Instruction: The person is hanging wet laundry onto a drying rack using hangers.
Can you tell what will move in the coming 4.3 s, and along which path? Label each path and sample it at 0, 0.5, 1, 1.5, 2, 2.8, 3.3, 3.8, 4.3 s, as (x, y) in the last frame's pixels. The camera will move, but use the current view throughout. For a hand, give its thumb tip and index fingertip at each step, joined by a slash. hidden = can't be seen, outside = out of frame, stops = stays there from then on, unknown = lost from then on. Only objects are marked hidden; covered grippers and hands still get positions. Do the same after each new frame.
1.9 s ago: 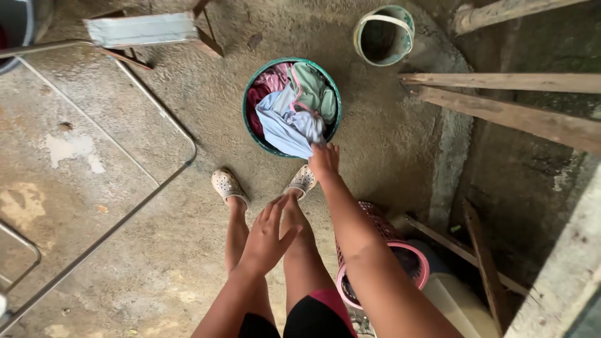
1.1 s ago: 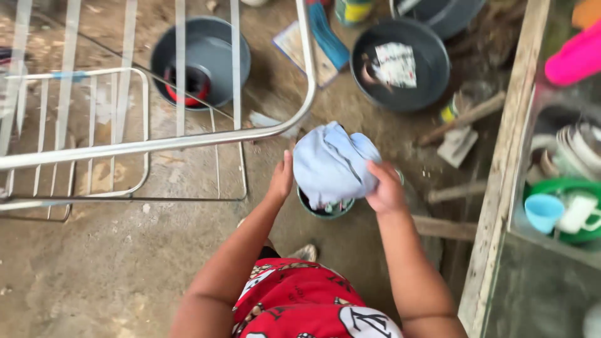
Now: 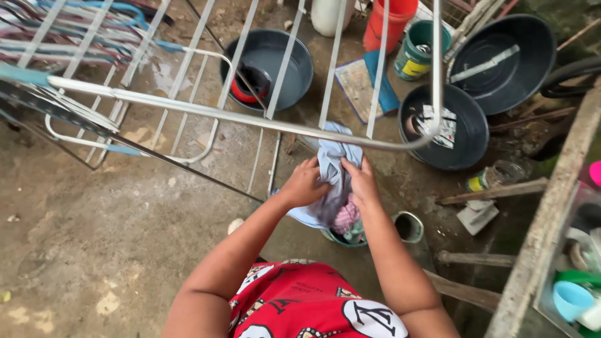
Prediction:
light blue shirt with dark collar: (331, 174) (288, 150) (258, 151) (290, 158) (281, 158) (275, 159) (268, 162) (268, 163) (270, 156)
white plastic hanger: hidden hidden hidden hidden hidden (35, 91) (57, 89) outside outside
left hand: (327, 187)/(331, 168) (280, 138)/(275, 130) (267, 121)/(270, 119) (271, 131)/(271, 127) (179, 150)/(183, 148) (2, 81)/(21, 62) (33, 76)/(39, 74) outside outside
right hand: (343, 159)/(345, 148) (297, 152)/(307, 137) (275, 152)/(282, 135) (301, 156)/(313, 133) (297, 152)/(302, 133) (298, 149)/(305, 136) (295, 151)/(304, 137) (295, 150)/(303, 138) (302, 154)/(322, 136)

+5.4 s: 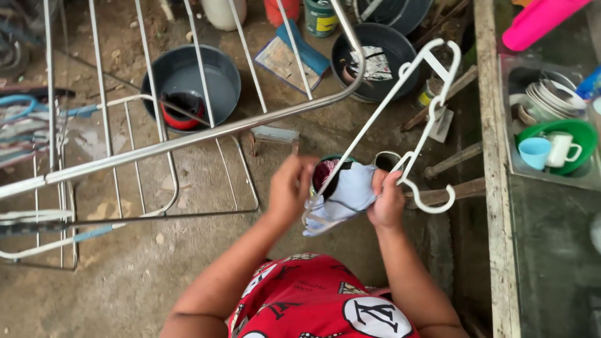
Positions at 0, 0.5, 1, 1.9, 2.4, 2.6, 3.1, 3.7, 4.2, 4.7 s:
light blue shirt with dark collar: (346, 195) (337, 194) (336, 190) (317, 177) (282, 184) (293, 184) (312, 183) (313, 188) (292, 188) (300, 184)
white plastic hanger: (394, 131) (366, 148) (369, 144) (369, 145) (374, 199) (363, 191) (355, 173) (364, 164) (347, 164) (302, 161)
left hand: (313, 170)/(313, 171) (324, 139)/(325, 139) (335, 154)/(342, 155) (307, 136)/(303, 134) (305, 132)/(301, 132) (333, 155)/(331, 150) (323, 164)/(316, 149) (318, 162)/(313, 154) (297, 161)/(294, 147) (257, 167)/(253, 161)
right hand: (400, 172)/(380, 193) (386, 164)/(375, 188) (384, 163)/(373, 183) (370, 167)/(370, 162) (372, 201)/(372, 199) (347, 190)/(351, 186) (355, 171)/(356, 164) (345, 203)/(372, 194) (338, 188)/(341, 187) (394, 155)/(394, 161)

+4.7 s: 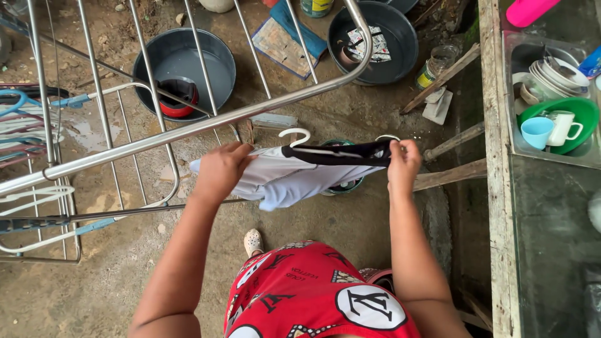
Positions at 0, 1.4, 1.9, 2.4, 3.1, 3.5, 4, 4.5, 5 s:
light blue shirt with dark collar: (299, 174) (333, 180) (314, 181) (324, 181) (327, 177) (314, 183) (329, 185) (326, 175) (323, 175)
white plastic hanger: (300, 150) (348, 142) (338, 154) (346, 146) (356, 148) (343, 162) (374, 153) (360, 148) (353, 142)
left hand: (254, 158)/(250, 151) (282, 147)/(274, 133) (282, 123)/(283, 121) (281, 134)/(278, 135) (303, 146)/(296, 141) (305, 140)/(299, 134) (258, 140)/(256, 136) (286, 143)/(273, 129) (276, 141)/(266, 137)
right hand: (394, 141)/(393, 147) (402, 147)/(413, 149) (388, 170)/(397, 168) (403, 156)/(407, 165) (375, 164)/(383, 146) (366, 180)/(365, 178) (408, 161)/(408, 165) (393, 159)/(390, 162) (406, 153)/(408, 146)

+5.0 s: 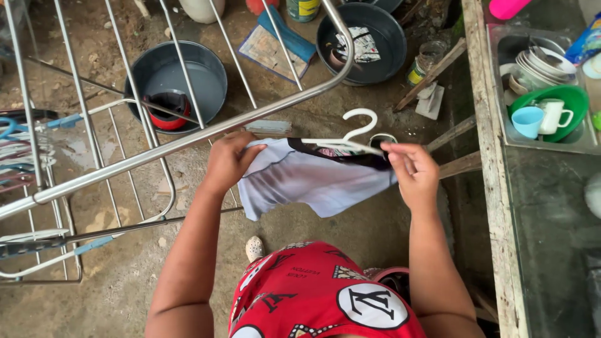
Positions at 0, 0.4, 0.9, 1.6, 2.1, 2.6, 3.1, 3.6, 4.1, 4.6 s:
light blue shirt with dark collar: (315, 178) (303, 179) (284, 174) (255, 136) (243, 110) (168, 133) (100, 63) (115, 81) (131, 64) (131, 64)
white plastic hanger: (343, 144) (332, 149) (288, 132) (268, 103) (207, 81) (86, 64) outside outside outside outside
left hand: (266, 147)/(256, 144) (263, 160)/(255, 157) (233, 182)/(221, 163) (280, 168)/(268, 158) (215, 128)/(219, 138) (118, 96)/(127, 101) (55, 40)/(65, 53) (73, 47)/(56, 47) (82, 152)/(89, 153) (164, 180)/(163, 181)
right hand: (396, 152)/(398, 145) (352, 155)/(354, 147) (312, 127)/(315, 123) (279, 114)/(273, 112) (230, 94)/(222, 89) (256, 103)/(249, 101) (265, 119)/(259, 119) (260, 119)/(255, 121) (250, 115)/(244, 116) (163, 170)/(153, 161)

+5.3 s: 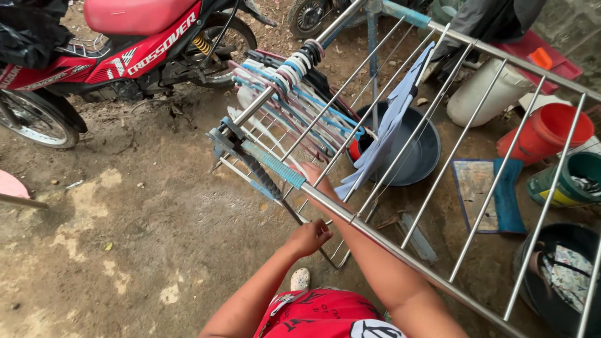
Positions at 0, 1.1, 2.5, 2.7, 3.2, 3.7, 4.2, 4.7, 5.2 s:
white plastic hanger: (268, 131) (406, 269) outside outside outside outside outside outside outside
green garment with pink trim: hidden (476, 305) (454, 303) (475, 306) (569, 337) outside outside outside outside
left hand: (331, 234)/(323, 231) (390, 270)/(387, 266) (429, 314)/(430, 310) (448, 306)/(451, 305) (599, 337)/outside outside outside outside outside
right hand: (295, 175)/(293, 167) (453, 311)/(469, 316) outside outside outside outside (445, 333)/(449, 333) outside (446, 334)/(438, 322)

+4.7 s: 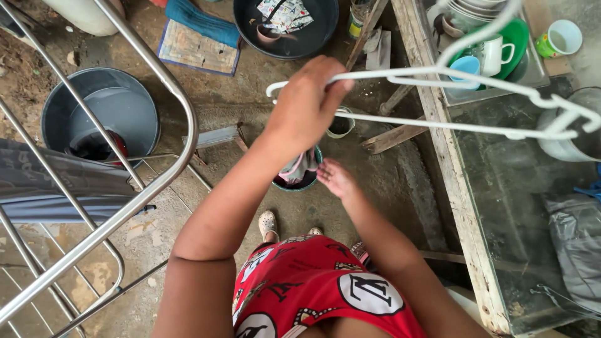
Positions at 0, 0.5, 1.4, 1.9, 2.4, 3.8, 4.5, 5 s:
white plastic hanger: (437, 96) (445, 66) (307, 120) (299, 126) (310, 133) (137, 124) outside outside
green garment with pink trim: (302, 164) (303, 168) (325, 152) (309, 155) (294, 168) (164, 156) (23, 151) (51, 160)
left hand: (347, 83)/(341, 81) (346, 59)/(342, 55) (267, 127)/(255, 136) (247, 123)/(236, 133) (238, 110)/(250, 119) (160, 227)/(156, 222) (115, 243)/(114, 239) (108, 244)/(109, 240)
right hand: (327, 162)/(325, 160) (311, 177)/(304, 176) (386, 127)/(391, 102) (386, 123)/(404, 90) (369, 144)/(371, 137) (175, 144)/(172, 144) outside (4, 141)/(3, 140)

